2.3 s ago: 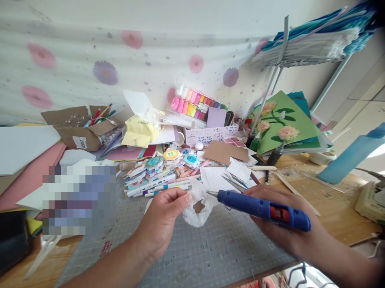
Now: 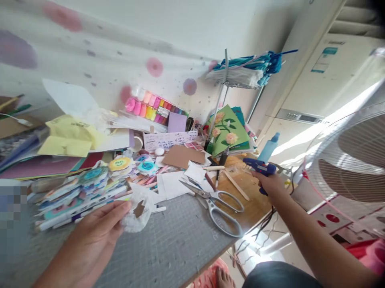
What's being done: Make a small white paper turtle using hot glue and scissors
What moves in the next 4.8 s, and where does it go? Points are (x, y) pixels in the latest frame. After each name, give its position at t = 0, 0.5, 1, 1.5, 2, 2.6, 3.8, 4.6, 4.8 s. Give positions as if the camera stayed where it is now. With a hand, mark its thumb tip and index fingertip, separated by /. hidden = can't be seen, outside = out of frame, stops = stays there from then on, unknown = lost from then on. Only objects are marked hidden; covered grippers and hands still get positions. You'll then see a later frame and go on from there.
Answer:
blue hot glue gun: (262, 168) (250, 176) (249, 181) stops
white paper-wrapped cardboard disc: (138, 209) (144, 211) (151, 218) (148, 225) (141, 230) (142, 225) (142, 243) (145, 254) (150, 254)
left hand: (134, 200)/(134, 196) (140, 202)/(137, 200) (148, 209)/(146, 214) (143, 212)/(139, 226) (141, 214)/(134, 228) (139, 212)/(133, 225) (145, 222)/(138, 233) (150, 235)/(147, 240) (152, 234)/(151, 243)
right hand: (250, 171)/(252, 177) (242, 180)/(243, 179) (259, 170)/(253, 163) (166, 213)/(170, 215) (158, 232)/(151, 240) (164, 242)/(153, 240) (167, 229)/(136, 223) (170, 236)/(148, 232) (165, 220)/(160, 233)

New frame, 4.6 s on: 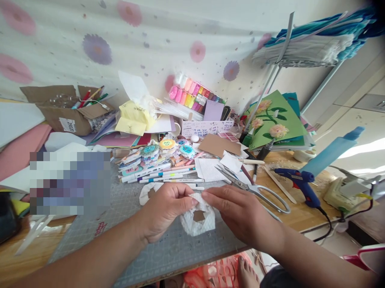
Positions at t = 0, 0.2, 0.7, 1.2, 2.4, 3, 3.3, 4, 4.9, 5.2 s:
white paper-wrapped cardboard disc: (198, 215) (201, 216) (203, 212) (206, 215) (201, 214) (202, 226) (205, 225) (201, 202) (197, 191) (196, 188)
left hand: (201, 202)/(198, 206) (201, 202)/(200, 209) (201, 195)/(201, 202) (201, 200)/(198, 214) (198, 199)/(197, 212) (203, 207)/(194, 222) (203, 211)/(195, 223) (197, 193)/(195, 205) (192, 183)/(196, 188) (190, 181)/(195, 185)
right hand: (219, 207)/(200, 199) (214, 193)/(207, 203) (207, 195)/(211, 212) (210, 204)/(211, 211) (208, 199)/(207, 208) (203, 210)/(208, 215) (206, 203)/(209, 211) (208, 194)/(207, 199) (204, 188)/(205, 195) (200, 198)/(200, 193)

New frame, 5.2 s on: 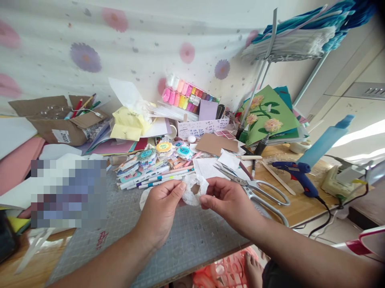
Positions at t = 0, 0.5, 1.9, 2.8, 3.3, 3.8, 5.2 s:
white paper-wrapped cardboard disc: (194, 190) (196, 193) (212, 206) (231, 206) (221, 199) (214, 200) (211, 196)
white paper-wrapped cardboard disc: (146, 198) (146, 198) (146, 198) (162, 205) (221, 217) (214, 212) (207, 206)
left hand: (188, 183)/(194, 186) (190, 186)/(195, 189) (186, 211)/(192, 210) (167, 217)/(165, 191) (225, 228)/(226, 192) (207, 218)/(213, 182) (203, 195)/(208, 190)
right hand: (199, 199)/(199, 193) (202, 187)/(205, 197) (220, 193)/(218, 204) (240, 202)/(240, 202) (237, 207)/(225, 200) (228, 207)/(217, 200) (216, 212)/(212, 182)

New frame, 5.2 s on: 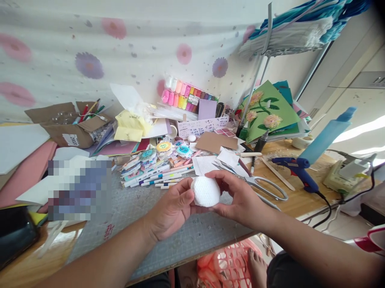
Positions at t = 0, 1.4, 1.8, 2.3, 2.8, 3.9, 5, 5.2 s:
white paper-wrapped cardboard disc: (206, 191) (215, 194) (210, 195) (209, 200) (207, 189) (204, 195) (199, 186) (194, 200)
white paper-wrapped cardboard disc: (202, 200) (202, 196) (204, 197) (201, 200) (206, 194) (204, 202) (198, 195) (194, 212)
left hand: (196, 190)/(202, 186) (199, 187)/(207, 185) (200, 191)/(204, 196) (200, 190)/(211, 189) (204, 196)/(204, 194) (207, 202)/(204, 199) (202, 195)/(197, 186) (194, 209)/(187, 212)
right hand: (211, 206)/(207, 178) (214, 216)/(208, 181) (211, 219)/(203, 181) (206, 216)/(196, 185) (206, 199)/(209, 197) (208, 190)/(214, 199) (204, 184)/(211, 191) (206, 214)/(204, 198)

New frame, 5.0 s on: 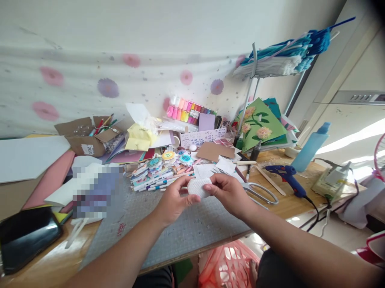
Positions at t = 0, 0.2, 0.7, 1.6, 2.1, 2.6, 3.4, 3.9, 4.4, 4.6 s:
blue hot glue gun: (286, 174) (286, 174) (286, 174) (286, 174) (286, 174) (286, 174) (286, 174) (284, 172) (271, 186) (255, 203)
white paper-wrapped cardboard disc: (199, 188) (195, 198) outside (182, 249) (212, 183) (213, 180) (209, 184) (209, 188) (202, 183) (204, 183)
white paper-wrapped cardboard disc: (199, 194) (195, 203) outside (183, 258) (210, 188) (212, 185) (211, 196) (210, 197) (205, 188) (206, 192)
left hand: (201, 194)/(198, 188) (195, 205)/(190, 208) outside (162, 259)/(176, 252) (211, 194)/(204, 176) (200, 187)/(204, 173) (192, 195)/(202, 192) (193, 196)/(195, 191) (191, 186)/(197, 180) (193, 188)/(198, 182)
right hand: (203, 186)/(209, 192) (204, 206)/(203, 196) outside (196, 283)/(186, 243) (221, 190)/(222, 190) (214, 187)/(216, 186) (249, 175)/(247, 168) (285, 176)/(293, 177) unknown

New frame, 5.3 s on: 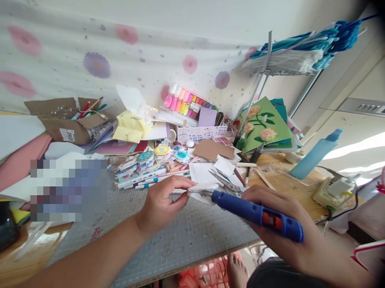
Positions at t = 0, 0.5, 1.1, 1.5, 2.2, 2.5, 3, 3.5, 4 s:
blue hot glue gun: (254, 213) (279, 198) (170, 150) (158, 145) (154, 148) (159, 150) (181, 154) (189, 157) (185, 163)
white paper-wrapped cardboard disc: (202, 188) (201, 185) (185, 172) (176, 164) (175, 162) (180, 165) (188, 183) (197, 194) (207, 207)
white paper-wrapped cardboard disc: (202, 198) (200, 192) (186, 181) (178, 171) (177, 169) (181, 174) (189, 194) (197, 206) (206, 219)
long translucent glue stick: hidden hidden hidden hidden (161, 117) (180, 80) (243, 151) (291, 160) (280, 157)
left hand: (187, 192)/(193, 190) (196, 194)/(190, 190) (179, 184)/(173, 184) (171, 177)/(163, 178) (171, 177)/(163, 178) (176, 181)/(166, 180) (184, 195)/(176, 190) (190, 208)/(180, 197) (202, 221)/(188, 211)
right hand: (256, 225)/(249, 220) (256, 207)/(254, 191) (174, 156)/(175, 167) (173, 124)/(173, 121) (169, 123)/(170, 119) (179, 84)/(182, 83) (232, 154)/(232, 154) (270, 155)/(268, 150) (256, 158)/(254, 157)

